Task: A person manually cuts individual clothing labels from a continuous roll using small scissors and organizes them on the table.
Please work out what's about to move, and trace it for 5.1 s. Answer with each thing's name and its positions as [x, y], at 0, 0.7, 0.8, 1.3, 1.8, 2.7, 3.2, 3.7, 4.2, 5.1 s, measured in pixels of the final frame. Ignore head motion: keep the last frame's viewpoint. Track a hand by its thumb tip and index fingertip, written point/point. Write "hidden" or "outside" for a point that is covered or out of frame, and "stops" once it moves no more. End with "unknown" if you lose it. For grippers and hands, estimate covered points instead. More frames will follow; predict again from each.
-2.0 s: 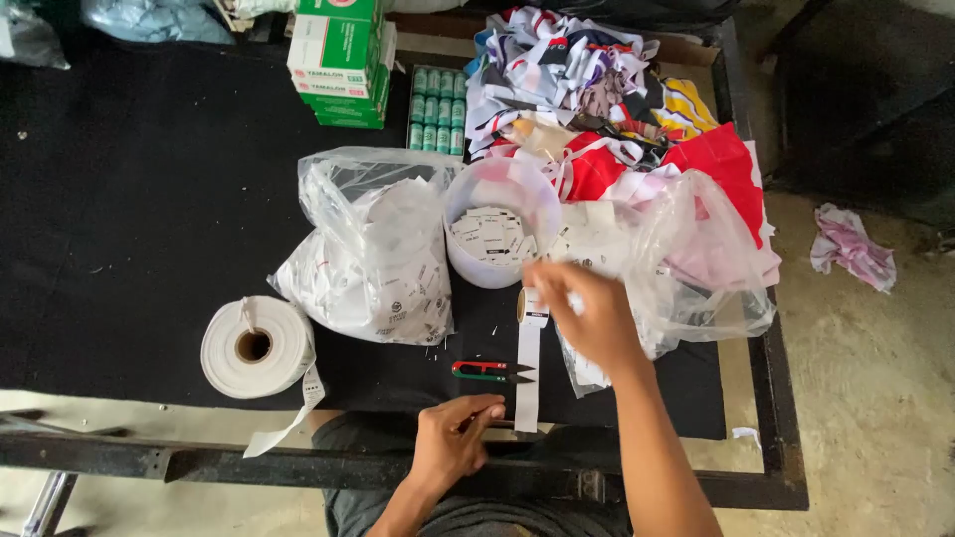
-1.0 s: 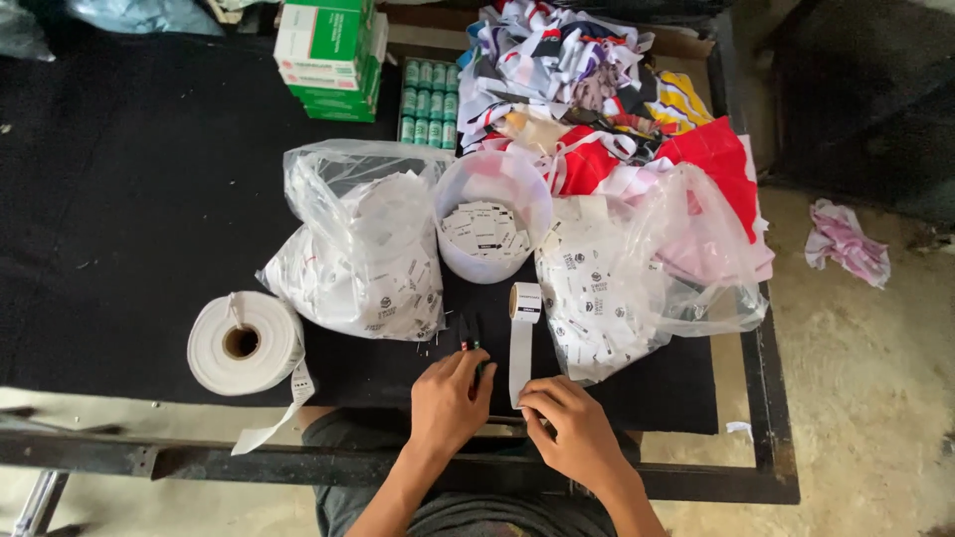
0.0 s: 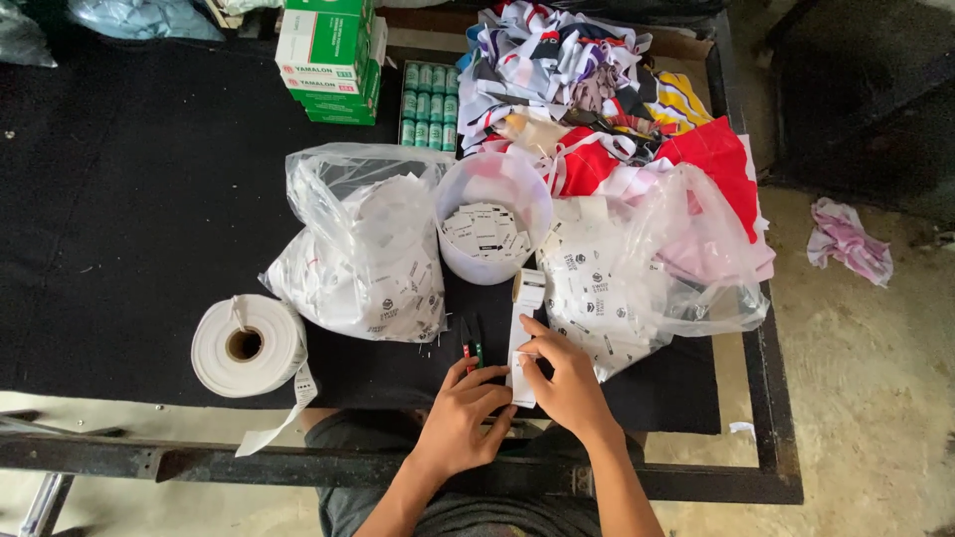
left hand: [512, 406]/[512, 409] [506, 394]/[508, 383] [503, 389]/[504, 375] [499, 383]/[501, 372] [511, 390]/[510, 372] stops
right hand: [522, 357]/[516, 361] [532, 360]/[528, 333] [534, 365]/[538, 327] [522, 385]/[512, 376] [530, 383]/[520, 369] [520, 384]/[513, 373] [522, 385]/[511, 369] [521, 384]/[515, 375] stops

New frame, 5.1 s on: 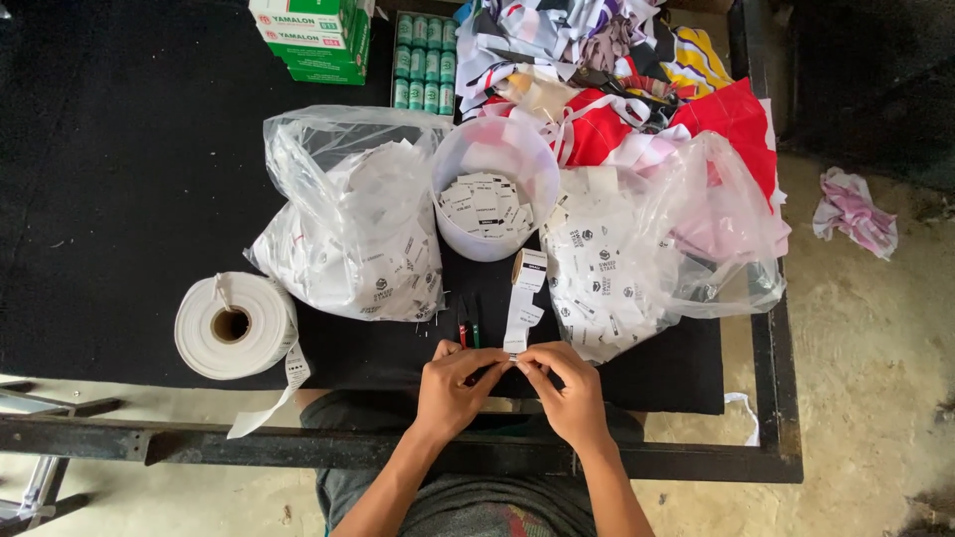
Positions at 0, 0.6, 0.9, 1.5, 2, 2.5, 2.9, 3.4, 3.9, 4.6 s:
left hand: [506, 368]/[506, 356] [508, 364]/[508, 363] [511, 368]/[510, 365] [505, 369]/[502, 366] [508, 378]/[509, 363] [519, 383]/[517, 379] stops
right hand: [522, 365]/[518, 360] [517, 370]/[514, 362] [521, 367]/[516, 361] [523, 370]/[520, 357] [526, 378]/[520, 375] [531, 385]/[527, 383] stops

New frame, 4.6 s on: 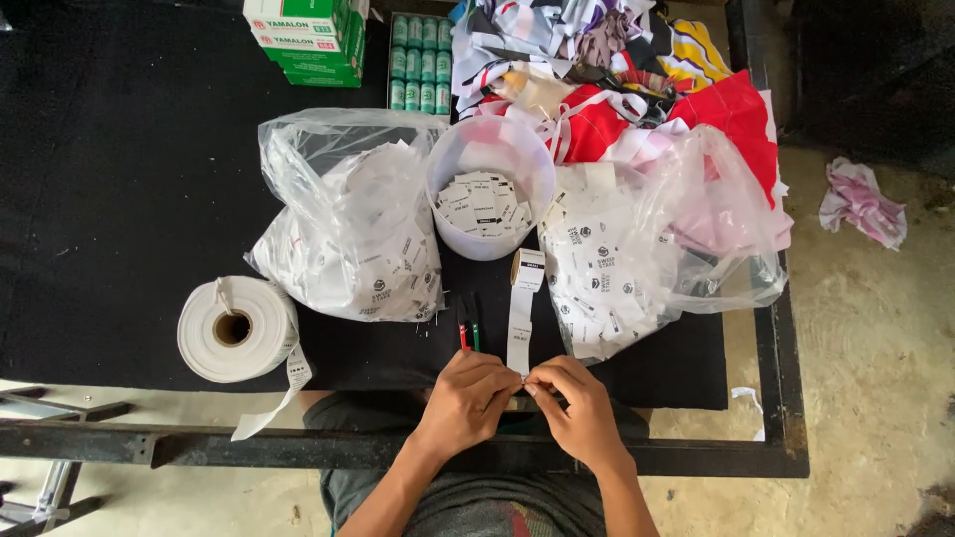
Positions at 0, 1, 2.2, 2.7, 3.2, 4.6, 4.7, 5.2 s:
red and green thread snips: [469, 325] [469, 325] [468, 333] [463, 349] [477, 361] [490, 364] stops
left hand: [518, 385]/[518, 382] [511, 374]/[512, 357] [492, 359]/[489, 334] [448, 366]/[460, 329] [489, 372]/[497, 342] [501, 376]/[505, 353] stops
right hand: [530, 385]/[528, 385] [524, 374]/[521, 365] [529, 368]/[520, 350] [528, 365]/[520, 349] [528, 367]/[522, 356] [526, 367]/[520, 359] [530, 366]/[521, 354] [528, 368]/[523, 351]

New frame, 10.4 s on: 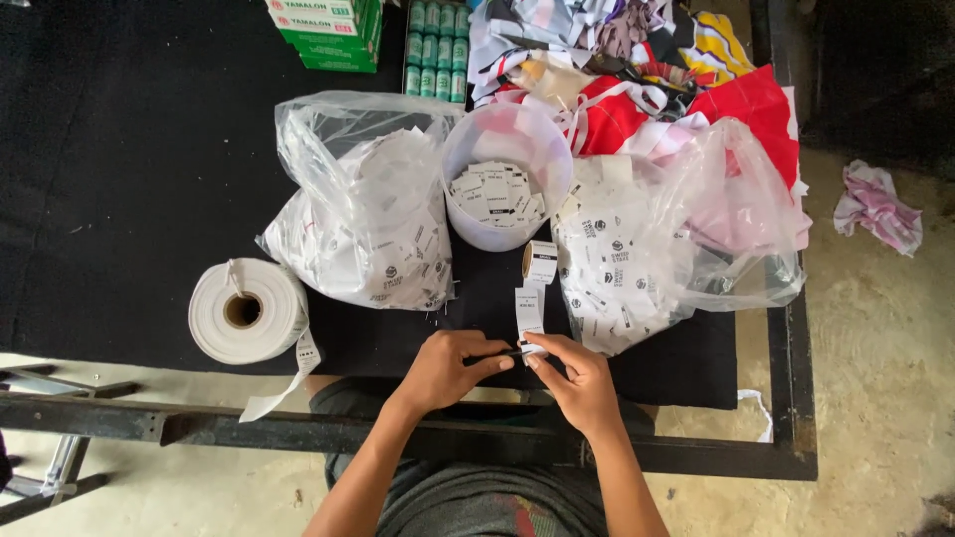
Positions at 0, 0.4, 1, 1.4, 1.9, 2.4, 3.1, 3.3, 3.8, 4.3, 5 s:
bunch of cut white labels: hidden hidden hidden hidden hidden hidden hidden hidden hidden [538, 318] [575, 312]
right hand: [532, 355]/[522, 330] [532, 355]/[522, 331] [529, 358]/[520, 332] [529, 357]/[519, 331] [529, 358]/[519, 333] [528, 357]/[516, 330] [526, 362]/[515, 332] [525, 363]/[515, 331] [524, 362]/[513, 330] [538, 356]/[532, 324] [570, 322]/[565, 301]

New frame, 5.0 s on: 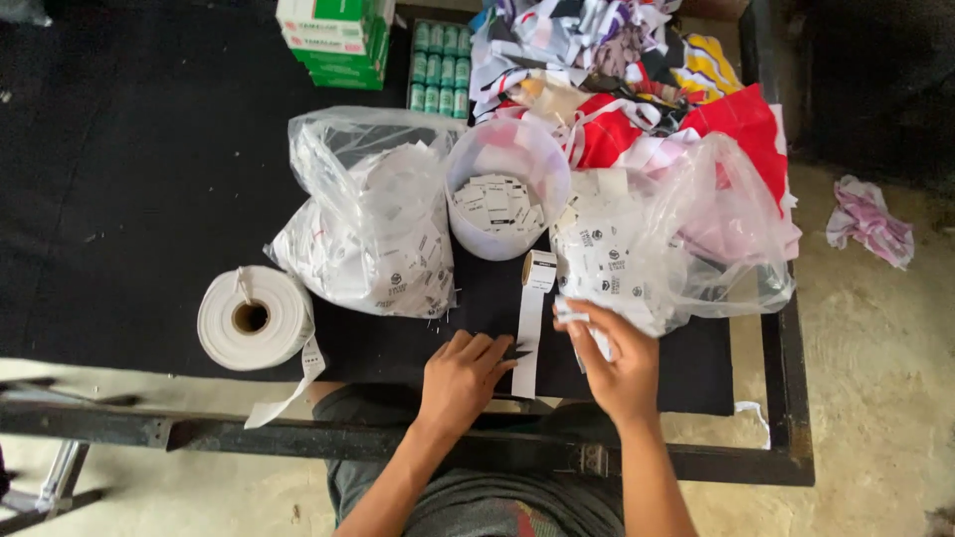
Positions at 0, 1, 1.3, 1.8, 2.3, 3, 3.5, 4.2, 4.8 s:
red and green thread snips: [504, 354] [512, 346] [511, 346] [510, 344] [510, 345] [511, 338] [502, 341] [507, 314] [507, 314]
small roll of label tape: [539, 276] [539, 276] [539, 276] [539, 276] [539, 276] [539, 276] [539, 276] [537, 298] [542, 270]
bunch of cut white labels: [571, 315] [495, 201] [488, 206] hidden hidden hidden hidden hidden hidden
left hand: [514, 359]/[508, 339] [516, 354]/[514, 324] [516, 354]/[513, 324] [515, 352]/[512, 323] [515, 352]/[514, 323] [502, 347]/[507, 325] [497, 354]/[502, 335] [515, 374]/[531, 366] [514, 376]/[515, 377]
right hand: [567, 325]/[562, 304] [497, 199]/[495, 209] [493, 189]/[473, 195] [509, 185]/[500, 191] [479, 204]/[478, 210] [482, 169]/[505, 194] [532, 375]/[520, 363] [539, 388]/[528, 387] [524, 332]/[524, 335]

